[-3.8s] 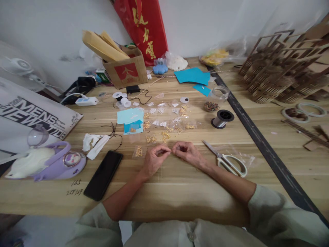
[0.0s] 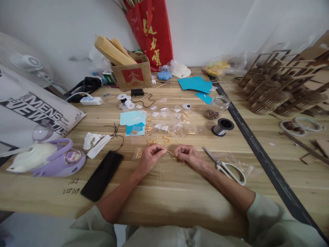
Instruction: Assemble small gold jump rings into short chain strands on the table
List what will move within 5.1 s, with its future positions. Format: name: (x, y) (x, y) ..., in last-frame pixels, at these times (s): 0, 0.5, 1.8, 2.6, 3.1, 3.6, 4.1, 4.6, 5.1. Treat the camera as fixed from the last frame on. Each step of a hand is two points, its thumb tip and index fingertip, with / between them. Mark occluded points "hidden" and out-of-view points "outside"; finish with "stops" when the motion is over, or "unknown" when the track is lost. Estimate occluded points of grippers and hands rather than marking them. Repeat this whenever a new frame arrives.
left hand: (166, 151)/(165, 153) (166, 149)/(167, 153) (169, 151)/(168, 154) (174, 156)/(172, 158) (173, 155)/(171, 158) (172, 153)/(171, 156) (168, 152)/(170, 151) (170, 154)/(175, 150) (170, 153)/(175, 150)

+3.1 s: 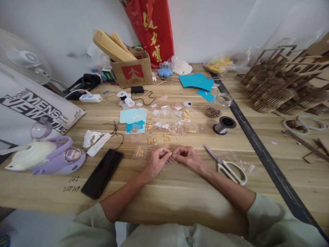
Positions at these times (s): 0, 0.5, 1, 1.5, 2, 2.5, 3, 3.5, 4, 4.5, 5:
left hand: (174, 154)/(172, 156) (173, 151)/(171, 154) (169, 150)/(171, 149) (171, 153)/(176, 148) (170, 151)/(176, 148) (170, 153)/(176, 148) (172, 156)/(176, 156) (167, 153)/(168, 155) (169, 168)/(174, 172) (175, 172)/(173, 173) (175, 168)/(174, 170)

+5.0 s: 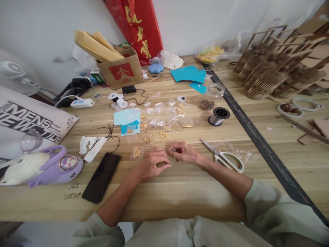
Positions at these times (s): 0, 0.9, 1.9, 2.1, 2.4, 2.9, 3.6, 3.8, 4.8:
left hand: (171, 164)/(170, 167) (167, 167)/(166, 167) (169, 165)/(168, 167) (169, 162)/(168, 164) (167, 155)/(165, 158) (167, 153)/(166, 156) (167, 151)/(167, 154) (168, 152)/(168, 154) (164, 146)/(163, 149)

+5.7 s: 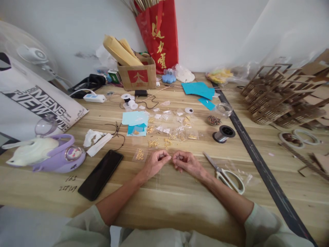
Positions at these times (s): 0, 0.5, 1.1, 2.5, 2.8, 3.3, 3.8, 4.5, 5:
left hand: (172, 158)/(168, 162) (166, 146)/(171, 150) (171, 146)/(180, 152) (174, 157)/(173, 158) (174, 156)/(173, 157) (174, 156)/(173, 158) (170, 157)/(173, 155) (175, 158)/(172, 160) (174, 159)/(173, 158)
right hand: (172, 161)/(174, 163) (173, 160)/(174, 162) (172, 163)/(172, 165) (175, 155)/(176, 158) stops

